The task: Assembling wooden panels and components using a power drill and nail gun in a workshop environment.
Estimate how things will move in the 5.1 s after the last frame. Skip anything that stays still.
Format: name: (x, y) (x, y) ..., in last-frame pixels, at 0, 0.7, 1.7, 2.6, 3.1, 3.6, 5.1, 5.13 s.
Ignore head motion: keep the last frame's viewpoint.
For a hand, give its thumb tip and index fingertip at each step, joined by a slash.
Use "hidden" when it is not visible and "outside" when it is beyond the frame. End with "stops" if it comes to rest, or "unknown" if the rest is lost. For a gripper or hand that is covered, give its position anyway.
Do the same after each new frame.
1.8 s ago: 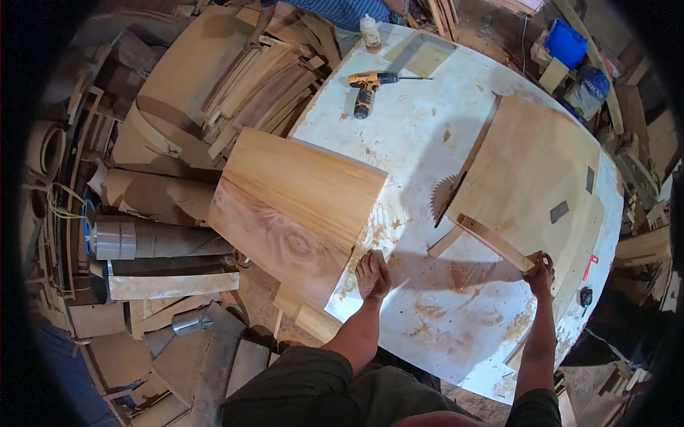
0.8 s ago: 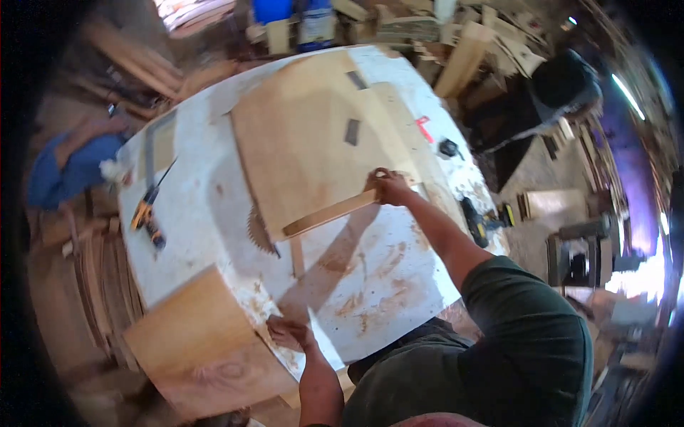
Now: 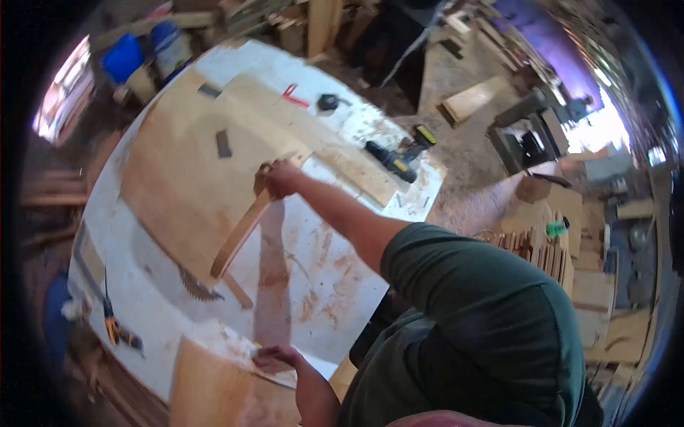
plywood saw sled with wooden handle rail: (203, 171) (218, 170) (212, 170) (206, 165) stops
left hand: (263, 344)/(254, 349) (271, 340)/(259, 346) (273, 337)/(259, 345) stops
right hand: (285, 187)/(277, 175) (298, 182)/(281, 165) (299, 180)/(277, 157) stops

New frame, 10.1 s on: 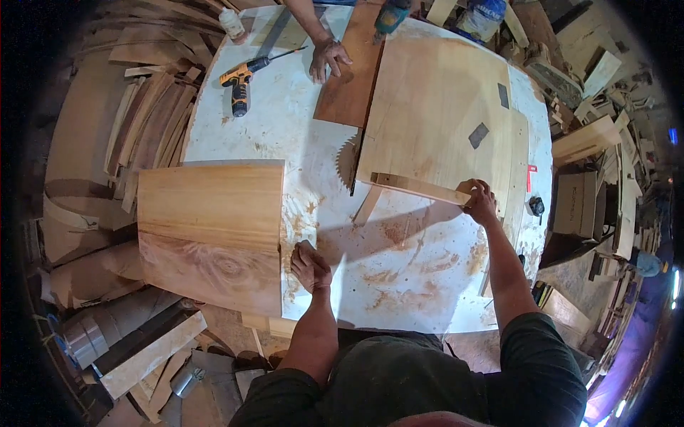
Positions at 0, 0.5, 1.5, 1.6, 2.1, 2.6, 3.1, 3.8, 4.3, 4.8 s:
plywood saw sled with wooden handle rail: (436, 116) (436, 116) (436, 117) (436, 116) (436, 117) (436, 117) (436, 117) (438, 130) (440, 144) (440, 164)

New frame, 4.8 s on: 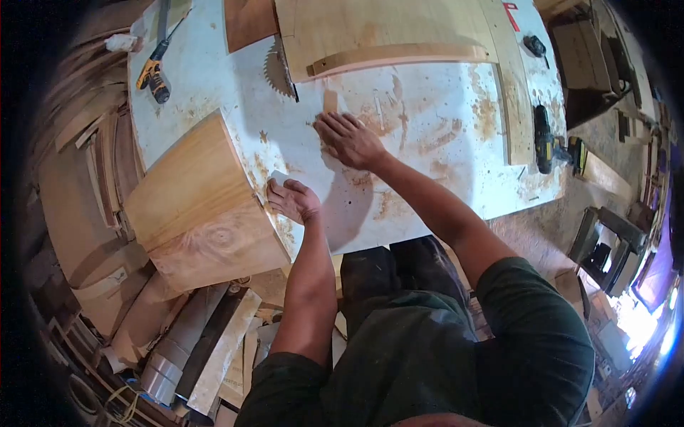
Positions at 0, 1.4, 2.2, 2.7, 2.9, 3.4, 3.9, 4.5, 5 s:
plywood saw sled with wooden handle rail: (385, 27) outside (388, 64) (403, 123) (408, 153) (409, 131) (398, 70) (380, 21) (395, 63)
left hand: (289, 182)/(273, 178) (290, 183)/(275, 179) (290, 187)/(278, 179) (373, 232)/(350, 202) (402, 275)/(404, 250) (387, 239)/(392, 221) (385, 186)/(384, 155) (357, 74)/(353, 45) (373, 173)/(372, 148)
right hand: (329, 145)/(321, 122) (391, 72)/(399, 53) (413, 178)/(419, 159) (421, 236)/(424, 217) (419, 264)/(421, 245) (439, 240)/(446, 211) (437, 183)/(441, 148) (409, 62)/(410, 37) (429, 165)/(433, 141)

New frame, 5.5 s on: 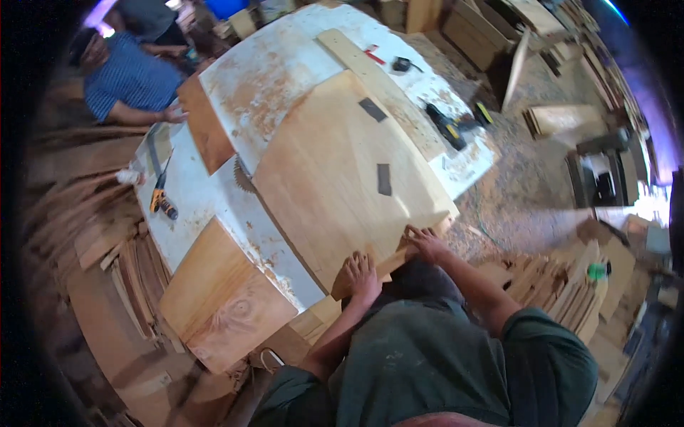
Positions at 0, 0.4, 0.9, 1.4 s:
left hand: (376, 275)/(368, 254) (413, 247)/(403, 232) (418, 175)/(410, 172) (421, 182)/(420, 179)
right hand: (418, 251)/(403, 234) (458, 255)/(451, 235) (518, 197)/(515, 194) (515, 133)/(509, 130)

